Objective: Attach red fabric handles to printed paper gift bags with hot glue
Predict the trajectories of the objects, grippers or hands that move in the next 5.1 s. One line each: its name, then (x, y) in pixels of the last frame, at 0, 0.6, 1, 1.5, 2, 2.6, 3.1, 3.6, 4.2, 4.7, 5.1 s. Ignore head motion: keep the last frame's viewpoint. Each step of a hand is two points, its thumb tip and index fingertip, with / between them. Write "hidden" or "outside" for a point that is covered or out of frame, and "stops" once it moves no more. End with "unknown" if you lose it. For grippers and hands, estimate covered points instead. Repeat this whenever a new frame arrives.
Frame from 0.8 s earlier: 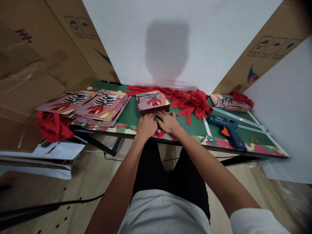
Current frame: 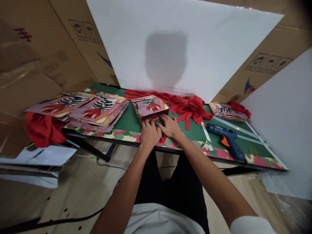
red fabric handle strip: (163, 140) (162, 140) (162, 140) (162, 140) (159, 138) (160, 138) (162, 137) (164, 133) (165, 137) (162, 132) (162, 141)
left hand: (156, 126)/(153, 121) (155, 128)/(153, 120) (155, 128)/(152, 120) (156, 128)/(156, 120) (139, 128)/(144, 128) (151, 134)/(153, 129) (157, 138)/(162, 134) (158, 133)/(160, 135) (159, 142)/(162, 139) (154, 134)/(156, 136) (156, 142)/(157, 139)
right hand: (157, 123)/(158, 116) (157, 124)/(153, 118) (157, 122)/(154, 117) (157, 123)/(157, 116) (169, 116)/(165, 116) (167, 123)/(164, 118) (170, 130)/(166, 127) (167, 137)/(166, 134) (169, 139)/(167, 135) (171, 133)/(167, 130) (171, 143)/(165, 132)

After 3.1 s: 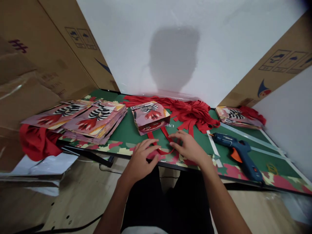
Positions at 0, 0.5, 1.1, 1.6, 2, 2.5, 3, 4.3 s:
red fabric handle strip: (161, 151) (164, 147) (165, 151) (162, 146) (162, 156) (161, 160) (163, 161) (165, 160)
left hand: (157, 152)/(162, 147) (158, 146)/(160, 148) (159, 157)/(162, 153) (152, 148)/(154, 151) (155, 156)/(156, 154) (147, 140)/(152, 133) (154, 140)/(154, 132) (157, 140)/(150, 132)
right hand: (171, 142)/(167, 137) (168, 150)/(167, 146) (171, 152)/(169, 146) (172, 146)/(168, 142) (172, 157)/(166, 144) (166, 133)/(159, 129) (157, 136)/(153, 130) (160, 135)/(156, 128)

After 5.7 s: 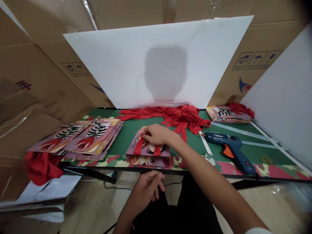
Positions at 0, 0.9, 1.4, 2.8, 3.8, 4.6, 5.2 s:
printed paper gift bag: (149, 149) (156, 141) (159, 140) (163, 142) (163, 142) (153, 149) (118, 134)
red fabric handle strip: (145, 138) (155, 131) (157, 134) (163, 136) (163, 133) (155, 133) (97, 148)
left hand: (164, 173)/(165, 180) (142, 149)/(151, 138) (143, 149)/(149, 142) (150, 150)/(156, 143) (158, 183)/(162, 188) (139, 173)/(148, 174) (116, 163)/(116, 163)
right hand: (146, 137)/(145, 139) (159, 162)/(156, 153) (161, 158)/(156, 152) (173, 181)/(162, 165) (176, 174)/(166, 164) (158, 115)/(154, 116) (153, 104)/(154, 105)

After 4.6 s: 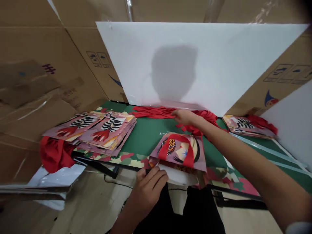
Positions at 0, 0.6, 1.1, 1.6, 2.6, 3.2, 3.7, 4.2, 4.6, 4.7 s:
printed paper gift bag: (179, 155) (148, 136) (161, 148) (176, 156) (177, 156) (181, 156) (169, 147) (165, 143) (171, 148) (172, 149)
red fabric handle strip: (177, 137) (121, 145) (133, 151) (145, 158) (153, 153) (158, 148) (144, 140) (140, 137) (147, 141) (147, 145)
red fabric handle strip: hidden (179, 118) (198, 137) (189, 182) (199, 191) (196, 187) (221, 184) (250, 188) outside outside
left hand: (159, 177)/(168, 180) (140, 164)/(140, 164) (148, 161)/(143, 159) (187, 189)/(165, 163) (195, 196)/(173, 168) (186, 185)/(180, 165) (170, 170)/(158, 153) (164, 167)/(153, 149) (176, 173)/(165, 153) (181, 176)/(168, 150)
right hand: (175, 117)/(170, 117) (171, 105)/(171, 106) (200, 132)/(203, 143) (192, 189)/(188, 196) (193, 188)/(188, 190) (185, 184)/(190, 194) (241, 187)/(250, 207) outside outside (228, 168)/(220, 177)

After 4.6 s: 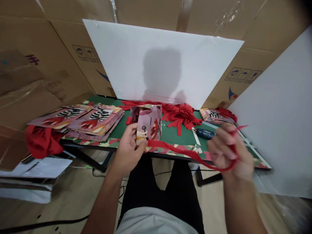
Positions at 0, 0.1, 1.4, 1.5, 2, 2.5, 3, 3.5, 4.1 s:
printed paper gift bag: (147, 124) (147, 124) (142, 129) (143, 129) (147, 131) (153, 120) stops
red fabric handle strip: (129, 120) (129, 123) (123, 131) (124, 130) (128, 132) (155, 111) stops
red fabric handle strip: (197, 158) (177, 174) (159, 155) (160, 155) (160, 154) (162, 156) (156, 160) stops
left hand: (150, 140)/(143, 128) (152, 142)/(144, 125) (151, 145)/(145, 134) (152, 145)/(147, 133) (152, 144)/(155, 130) (152, 134)/(162, 130) (146, 139)/(154, 133) (146, 143)/(150, 135) (148, 130)/(145, 122)
right hand: (228, 130)/(221, 134) (174, 125)/(173, 135) (156, 131)/(154, 137) (155, 131)/(155, 139) (154, 130)/(167, 134) (163, 133)/(159, 127) (164, 134)/(161, 132) (162, 136)/(160, 132) (162, 137)/(160, 134)

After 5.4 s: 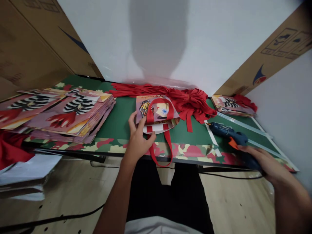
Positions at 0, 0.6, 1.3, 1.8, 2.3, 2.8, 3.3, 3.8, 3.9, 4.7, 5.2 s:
blue hot glue gun: (235, 138) (201, 133) (182, 134) (174, 134) (175, 134) (182, 133) (188, 131) (184, 131) (181, 132) (191, 134) (174, 135)
right hand: (239, 148)/(239, 149) (195, 153)/(191, 144) (178, 152)/(174, 146) (169, 151)/(166, 147) (170, 151)/(169, 148) (177, 150)/(180, 150) (181, 150)/(186, 152) (179, 150)/(187, 155) (177, 150)/(184, 154) (180, 152)/(181, 147) (171, 152)/(166, 146)

